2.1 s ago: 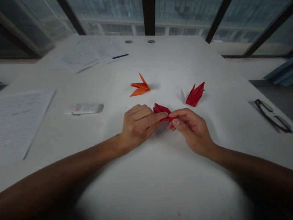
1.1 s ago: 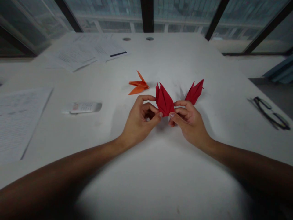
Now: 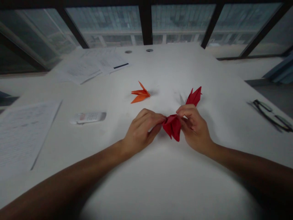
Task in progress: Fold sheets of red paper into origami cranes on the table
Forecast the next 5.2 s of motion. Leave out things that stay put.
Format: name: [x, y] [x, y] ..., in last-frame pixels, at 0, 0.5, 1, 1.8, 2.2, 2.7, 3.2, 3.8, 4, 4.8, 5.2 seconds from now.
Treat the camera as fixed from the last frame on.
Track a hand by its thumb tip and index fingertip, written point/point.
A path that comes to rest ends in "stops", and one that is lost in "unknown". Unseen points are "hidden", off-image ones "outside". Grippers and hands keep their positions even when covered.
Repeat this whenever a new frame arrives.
red paper crane: [173, 126] [168, 138] [166, 139] [172, 125] [172, 121] [167, 131] [165, 116] [166, 112] [166, 113] [171, 122] [173, 127]
left hand: [163, 127]/[167, 122] [167, 138]/[176, 124] [168, 141]/[177, 122] [170, 142]/[172, 116] [169, 136]/[168, 110] [166, 132]/[170, 124] [167, 127]/[163, 122] [170, 125]/[160, 124] [169, 124]/[163, 122] [170, 130]/[166, 127] [171, 134]/[167, 131]
right hand: [178, 120]/[178, 120] [176, 124]/[173, 124] [175, 125]/[173, 125] [169, 126]/[169, 123] [170, 124]/[171, 122] [171, 126]/[173, 124] [170, 123]/[173, 123] [169, 123]/[174, 123] [169, 124]/[173, 124] [180, 117]/[177, 114] [183, 119]/[179, 122]

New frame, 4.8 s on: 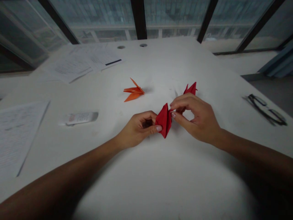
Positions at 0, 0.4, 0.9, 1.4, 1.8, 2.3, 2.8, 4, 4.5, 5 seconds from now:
red paper crane: [164, 120] [167, 125] [164, 123] [165, 123] [164, 124] [165, 125] [162, 119] [168, 128] [169, 125] [164, 121]
left hand: [164, 129]/[160, 125] [165, 133]/[161, 130] [164, 131]/[160, 128] [164, 131]/[160, 129] [164, 132]/[159, 130] [164, 132]/[159, 129] [162, 127]/[157, 124] [164, 132]/[167, 131] [164, 131]/[164, 121] [155, 119]/[155, 120]
right hand: [174, 114]/[170, 112] [177, 117]/[172, 120] [173, 117]/[171, 116] [172, 120]/[168, 119] [171, 125]/[170, 125] [178, 129]/[176, 129] [177, 122]/[170, 112] [172, 119]/[171, 120] [173, 122]/[173, 127] [176, 112]/[176, 118]

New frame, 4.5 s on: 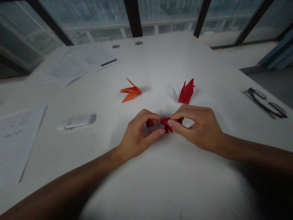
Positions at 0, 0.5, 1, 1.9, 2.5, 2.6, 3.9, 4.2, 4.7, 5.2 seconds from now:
red paper crane: [167, 125] [162, 121] [154, 108] [155, 117] [146, 111] [146, 110] [158, 121] [157, 116] [151, 113] [152, 111]
left hand: [162, 131]/[162, 121] [153, 119]/[154, 119] [139, 106]/[141, 108] [148, 113]/[145, 104] [134, 104]/[131, 100] [133, 103]/[129, 99] [145, 114]/[142, 107] [142, 109]/[138, 104] [138, 105]/[133, 100] [137, 107]/[135, 100]
right hand: [170, 121]/[171, 126] [173, 111]/[174, 117] [173, 108]/[176, 115] [164, 120]/[166, 124] [166, 118]/[168, 123] [167, 117]/[169, 121] [162, 117]/[161, 120] [161, 118]/[165, 124] [164, 115]/[168, 117] [167, 110]/[169, 108]

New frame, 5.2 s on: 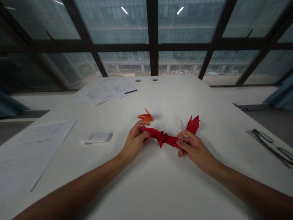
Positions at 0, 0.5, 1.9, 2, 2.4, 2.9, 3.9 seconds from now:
red paper crane: [162, 137] [159, 131] [164, 130] stops
orange paper crane: [146, 117] [146, 117] [146, 117] [147, 120] [147, 121] [147, 119] [147, 124]
left hand: [151, 132]/[150, 125] [148, 126]/[148, 126] [139, 117]/[140, 115] [143, 120]/[143, 117] [142, 124]/[144, 123] [144, 125]/[143, 120] [140, 123]/[139, 116]
right hand: [177, 139]/[178, 137] [181, 135]/[182, 135] [172, 158]/[166, 155] [172, 158]/[166, 154] [185, 145]/[182, 140] [191, 127]/[191, 128] [190, 128]/[190, 122]

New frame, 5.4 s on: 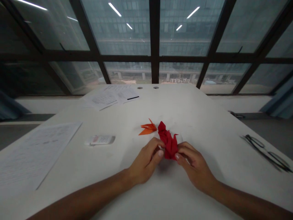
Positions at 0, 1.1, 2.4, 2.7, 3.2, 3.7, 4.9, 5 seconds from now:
left hand: [164, 151]/[166, 151] [168, 152]/[164, 152] [168, 153]/[167, 145] [168, 152]/[165, 145] [168, 158]/[167, 151] [168, 158]/[167, 140] [169, 156]/[166, 151] [169, 156]/[166, 150]
right hand: [176, 154]/[172, 159] [181, 145]/[177, 143] [180, 139]/[179, 141] [177, 145]/[179, 146] [174, 150]/[175, 147] [171, 157]/[170, 151] [175, 153]/[174, 142] [175, 153]/[173, 140]

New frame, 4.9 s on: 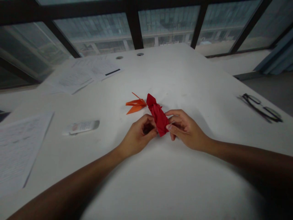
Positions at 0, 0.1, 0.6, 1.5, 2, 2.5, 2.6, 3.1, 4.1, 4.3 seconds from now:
left hand: [161, 131]/[158, 126] [161, 131]/[157, 126] [161, 130]/[158, 124] [159, 126]/[155, 125] [156, 126]/[153, 126] [157, 124]/[156, 125] [156, 122]/[155, 123] [159, 131]/[164, 135] [159, 125]/[157, 120] [157, 122]/[156, 121]
right hand: [167, 127]/[165, 116] [168, 127]/[164, 114] [168, 130]/[166, 119] [168, 130]/[165, 130] [171, 124]/[164, 129] [167, 125]/[166, 125] [168, 122]/[167, 123] [172, 116]/[171, 115] [168, 130]/[173, 126] [167, 126]/[172, 124]

